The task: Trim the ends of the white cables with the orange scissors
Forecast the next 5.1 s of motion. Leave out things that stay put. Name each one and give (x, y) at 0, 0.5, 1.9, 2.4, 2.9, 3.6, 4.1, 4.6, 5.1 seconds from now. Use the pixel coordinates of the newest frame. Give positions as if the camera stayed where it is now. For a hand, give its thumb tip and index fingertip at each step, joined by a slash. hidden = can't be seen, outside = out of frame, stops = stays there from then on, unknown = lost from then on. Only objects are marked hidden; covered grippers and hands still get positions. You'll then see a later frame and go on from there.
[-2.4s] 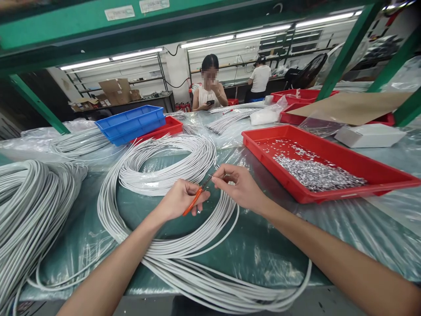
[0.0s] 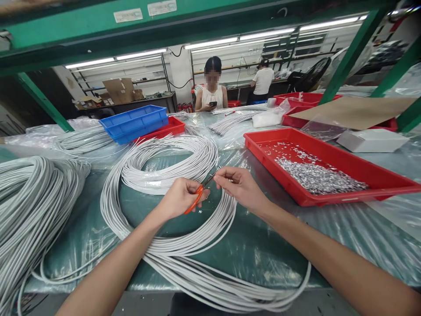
orange scissors: (198, 194) (198, 192) (191, 182) (195, 189) (189, 192) (195, 185) stops
left hand: (214, 194)/(201, 203) (214, 190)/(204, 199) (210, 181)/(204, 190) (203, 193)/(204, 193) (205, 191)/(197, 200) (213, 188)/(207, 186) (214, 184)/(204, 187) (214, 188)/(205, 188) (211, 184)/(206, 186)
right hand: (213, 176)/(216, 183) (217, 175)/(217, 183) (209, 185)/(208, 192) (209, 187)/(211, 196) (209, 193)/(205, 198) (209, 179)/(210, 191) (211, 181)/(212, 191) (211, 182)/(211, 190) (214, 177)/(214, 185)

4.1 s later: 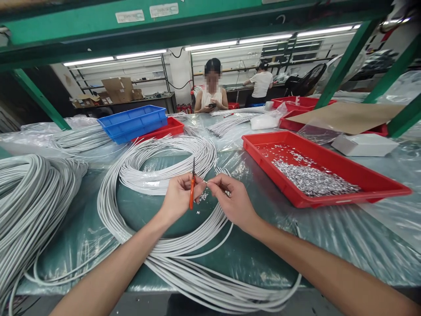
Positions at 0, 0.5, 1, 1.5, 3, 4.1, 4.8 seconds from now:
white cable: (216, 248) (217, 245) (216, 242) (215, 246) (225, 223) (231, 249) (231, 249)
left hand: (213, 185)/(202, 187) (212, 189)/(203, 189) (209, 184)/(204, 187) (205, 187)/(202, 187) (191, 185)/(188, 192) (192, 183)/(189, 189) (195, 186)/(189, 192)
right hand: (210, 182)/(210, 192) (210, 183)/(209, 190) (212, 178)/(213, 186) (207, 183)/(205, 187) (220, 166)/(224, 167) (242, 249)/(233, 237) outside/(264, 302)

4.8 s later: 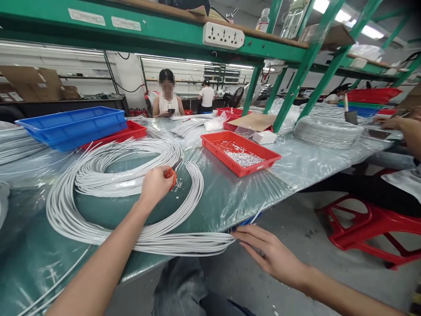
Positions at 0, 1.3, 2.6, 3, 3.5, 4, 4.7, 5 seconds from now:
orange scissors: (172, 174) (172, 176) (176, 179) stops
left hand: (172, 176)/(168, 182) (172, 178)/(168, 182) (182, 173)/(177, 182) (183, 174)/(176, 184) (184, 177)/(180, 185) (183, 179)/(179, 185) (189, 176)/(182, 187) (188, 178)/(181, 187)
right hand: (245, 240)/(231, 234) (200, 169)/(204, 172) (191, 156)/(189, 164) (192, 155)/(190, 165) (191, 156)/(195, 168) (191, 159)/(192, 170) (190, 163)/(193, 173) (189, 162)/(190, 172)

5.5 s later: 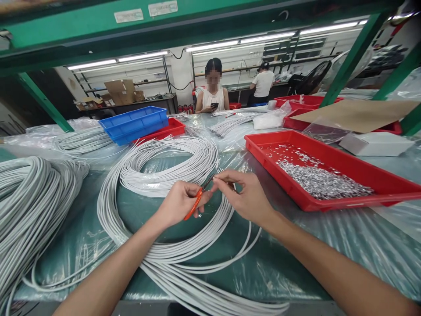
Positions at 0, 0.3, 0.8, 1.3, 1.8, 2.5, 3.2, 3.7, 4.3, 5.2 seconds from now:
orange scissors: (198, 198) (198, 198) (197, 198) (196, 197) (188, 185) (195, 194) (199, 196) stops
left hand: (216, 194)/(202, 209) (216, 195)/(202, 208) (215, 195)/(201, 211) (215, 193)/(203, 205) (208, 182)/(204, 188) (211, 192)/(200, 199) (209, 197)/(200, 205) stops
right hand: (215, 179)/(213, 184) (215, 175)/(215, 187) (217, 179)/(217, 186) (216, 176)/(215, 182) (210, 184)/(208, 190) (217, 171)/(217, 182) (215, 175)/(215, 188) (215, 176)/(215, 191) (213, 179)/(217, 187) (215, 173)/(216, 185)

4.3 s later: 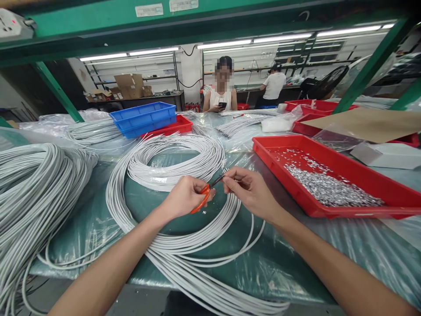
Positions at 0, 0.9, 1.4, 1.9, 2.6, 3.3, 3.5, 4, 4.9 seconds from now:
orange scissors: (205, 193) (206, 193) (205, 194) (207, 193) (205, 193) (206, 195) (208, 196) (205, 193) (198, 183)
left hand: (215, 196)/(205, 203) (216, 195)/(204, 203) (216, 195)/(205, 204) (216, 196)/(206, 203) (212, 194)/(199, 202) (214, 195)/(204, 204) (217, 198)/(209, 207) (219, 189)/(209, 198) (217, 180)/(205, 194)
right hand: (222, 177)/(225, 186) (225, 171)/(224, 184) (225, 173)/(224, 186) (223, 176)/(222, 189) (222, 179)/(217, 191) (223, 179)/(220, 183) (225, 178)/(222, 181) (226, 175)/(222, 182) (218, 185)/(216, 196)

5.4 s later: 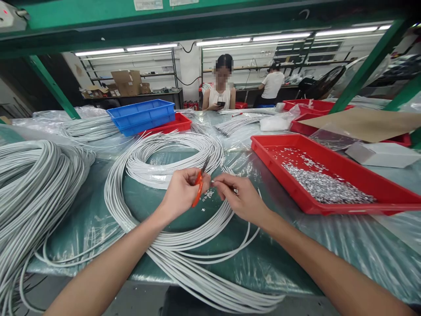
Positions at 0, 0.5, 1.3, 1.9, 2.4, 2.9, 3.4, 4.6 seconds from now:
orange scissors: (199, 183) (200, 186) (205, 192) stops
left hand: (213, 181)/(206, 187) (210, 180)/(200, 188) (209, 194)/(204, 199) (220, 196)/(206, 204) (220, 193)/(204, 201) (222, 192)/(204, 200) (220, 192)/(202, 200) (223, 193)/(212, 205)
right hand: (216, 183)/(215, 193) (224, 173)/(222, 181) (226, 172)/(223, 184) (226, 173)/(222, 185) (225, 172)/(224, 186) (224, 174)/(225, 180) (226, 171)/(224, 181) (226, 174)/(229, 179)

